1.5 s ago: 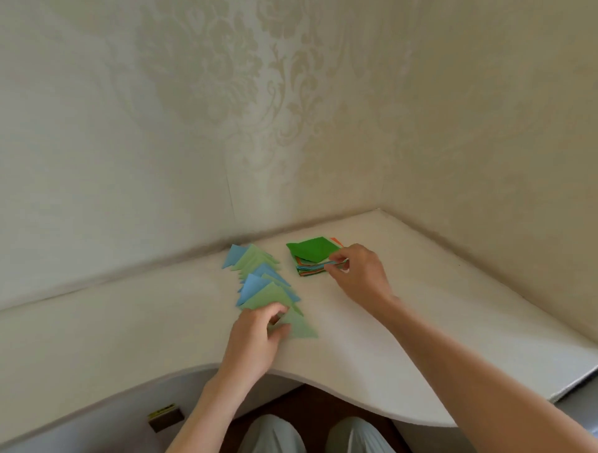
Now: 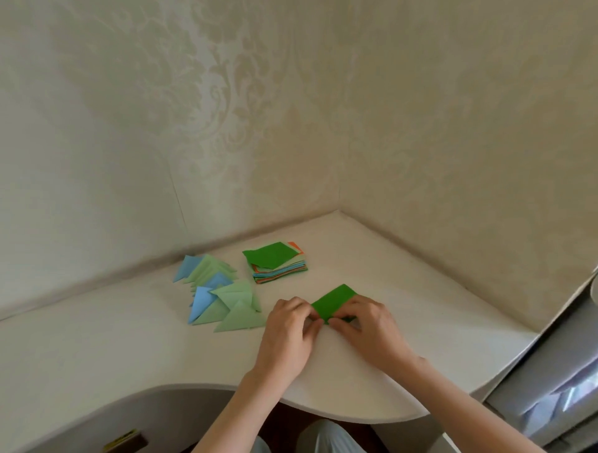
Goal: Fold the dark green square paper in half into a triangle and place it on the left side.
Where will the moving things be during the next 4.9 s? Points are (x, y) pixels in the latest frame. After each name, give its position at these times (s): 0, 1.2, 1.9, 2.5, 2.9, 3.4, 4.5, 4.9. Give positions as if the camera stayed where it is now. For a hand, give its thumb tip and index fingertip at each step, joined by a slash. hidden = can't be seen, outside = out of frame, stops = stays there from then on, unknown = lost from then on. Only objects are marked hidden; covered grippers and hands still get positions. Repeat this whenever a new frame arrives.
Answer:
dark green paper: (334, 302) (324, 309) (323, 309) (327, 312) (331, 317) (327, 321) (330, 321) (306, 314)
left hand: (320, 318)/(318, 321) (302, 323)/(320, 306) (324, 317)/(306, 322) (315, 316)/(315, 309) (345, 325)/(328, 316) (316, 325)/(310, 323) (325, 317)/(318, 308) (295, 311)/(295, 301)
right hand: (329, 319)/(330, 317) (333, 312)/(335, 317) (329, 323)/(340, 324) (343, 324)/(333, 299) (351, 320)/(333, 315) (331, 322)/(336, 316) (345, 327)/(346, 323) (335, 295)/(336, 295)

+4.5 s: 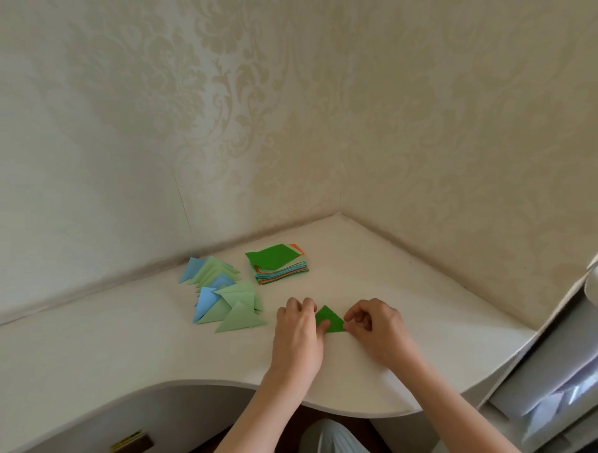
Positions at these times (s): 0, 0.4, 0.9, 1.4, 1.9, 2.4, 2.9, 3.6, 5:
dark green paper: (330, 319) (304, 314) (241, 321) (247, 321) (236, 321) stops
dark green paper: (273, 257) (273, 257) (263, 256) (279, 250) (340, 304) (340, 302) (338, 307) (329, 311) (335, 316)
left hand: (325, 316)/(318, 307) (296, 310)/(295, 300) (242, 325)/(240, 313) (246, 319)/(249, 310) (328, 325)/(330, 314) (332, 315)/(328, 315) (322, 317)/(328, 312) (324, 328)/(328, 327) (316, 320)/(323, 322)
right hand: (345, 325)/(346, 321) (334, 294)/(336, 294) (271, 269)/(270, 259) (291, 255)/(297, 254) (338, 326)/(342, 327) (335, 321)/(340, 312) (340, 320)/(338, 310) (344, 324)/(340, 319) (340, 309)/(340, 291)

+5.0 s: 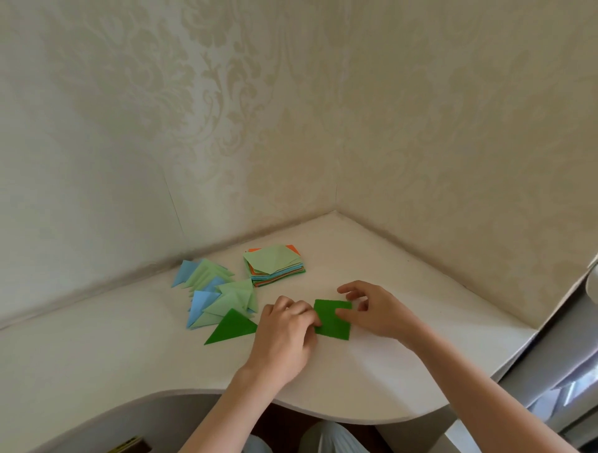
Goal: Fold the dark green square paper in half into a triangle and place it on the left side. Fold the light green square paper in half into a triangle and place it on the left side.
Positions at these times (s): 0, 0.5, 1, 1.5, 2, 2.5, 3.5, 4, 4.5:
dark green paper: (333, 319) (326, 322) (316, 318) (316, 323) (321, 323) (249, 341) (223, 324) stops
light green paper: (273, 258) (273, 258) (273, 258) (273, 258) (273, 258) (273, 258) (322, 289) (328, 300) (326, 303)
left hand: (314, 323)/(320, 325) (327, 331)/(322, 331) (316, 323)/(302, 326) (297, 326)/(297, 316) (314, 317)/(309, 299) (239, 345)/(236, 326) (291, 317)/(294, 302) (319, 322)/(317, 324) (319, 322)/(320, 317)
right hand: (338, 311)/(337, 292) (334, 319)/(327, 311) (318, 316)/(332, 319) (337, 322)/(341, 318) (339, 319)/(338, 320) (285, 277)/(286, 271) (326, 300)/(331, 298) (324, 323)/(326, 323) (332, 326)/(327, 312)

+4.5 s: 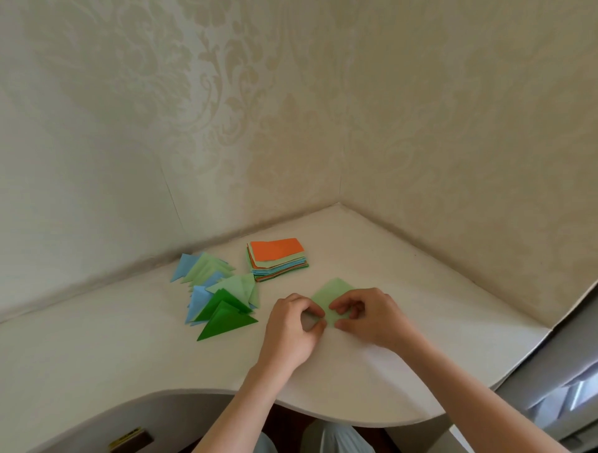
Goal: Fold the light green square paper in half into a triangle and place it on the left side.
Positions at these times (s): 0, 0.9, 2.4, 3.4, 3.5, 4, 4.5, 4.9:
light green paper: (330, 299) (320, 306) (329, 312) (319, 314) (318, 317) (320, 317) (315, 314) (245, 326)
left hand: (324, 319)/(324, 314) (319, 323)/(319, 324) (343, 329)/(318, 312) (312, 312)/(295, 311) (307, 313)/(295, 309) (303, 317)/(303, 310) (301, 310)/(301, 296) (231, 326)/(230, 322)
right hand: (337, 323)/(331, 308) (339, 318)/(339, 317) (347, 325)/(332, 318) (322, 319)/(337, 311) (327, 320)/(336, 310) (345, 320)/(339, 314) (337, 309)/(337, 301) (287, 265)/(286, 259)

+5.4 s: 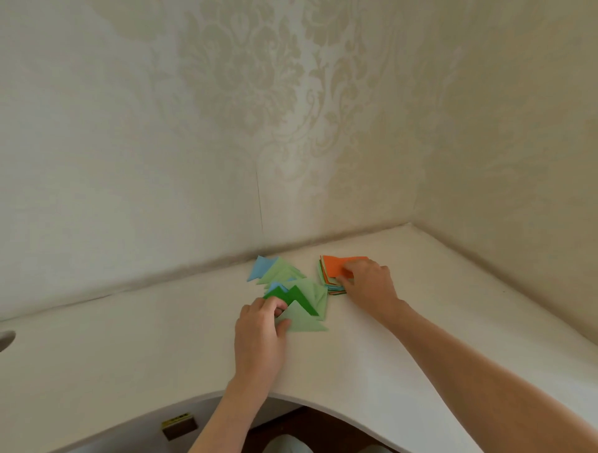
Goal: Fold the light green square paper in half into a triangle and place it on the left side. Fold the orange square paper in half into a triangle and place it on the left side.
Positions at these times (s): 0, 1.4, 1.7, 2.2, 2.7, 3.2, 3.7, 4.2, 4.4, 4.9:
orange paper: (338, 265) (407, 322) (400, 326) (399, 326) (407, 332) (408, 328) (411, 331) (401, 342) (393, 344) (380, 331)
left hand: (287, 319)/(287, 308) (396, 331)/(387, 328) (388, 333)/(385, 323) (389, 344)/(394, 327) (398, 345)/(404, 346) (407, 333)/(401, 319) (402, 334)/(399, 322) (407, 334)/(396, 332) (416, 351)/(400, 337) (376, 331)/(365, 330)
right hand: (339, 273)/(345, 273) (401, 332)/(407, 338) (395, 338)/(402, 322) (399, 331)/(407, 339) (427, 346)/(418, 332) (412, 341)/(425, 346) (422, 343)/(415, 311) (429, 343)/(407, 326) (412, 344)/(403, 337) (391, 333)/(401, 339)

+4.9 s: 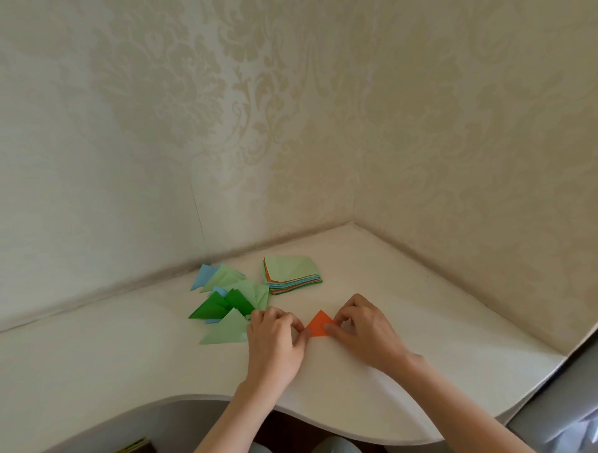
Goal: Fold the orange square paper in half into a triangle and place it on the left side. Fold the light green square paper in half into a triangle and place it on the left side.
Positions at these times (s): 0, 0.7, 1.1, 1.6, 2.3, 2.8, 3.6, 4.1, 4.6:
orange paper: (320, 324) (320, 330) (324, 324) (261, 332) (252, 323) (230, 327) stops
light green paper: (292, 268) (292, 268) (292, 268) (292, 268) (282, 268) (304, 278) (325, 308) stops
left hand: (311, 323)/(302, 324) (303, 325)/(304, 321) (316, 324)/(313, 306) (247, 331)/(249, 319) (233, 324)/(234, 317) (272, 314)/(272, 302) (320, 331)/(314, 333) (316, 330)/(312, 333) (316, 333)/(317, 325)
right hand: (325, 324)/(335, 328) (340, 330)/(340, 322) (339, 329)/(336, 326) (306, 290)/(304, 282) (281, 285)/(281, 296) (308, 289)/(314, 286) (321, 329)/(324, 331) (322, 329)/(326, 328) (321, 333)/(325, 323)

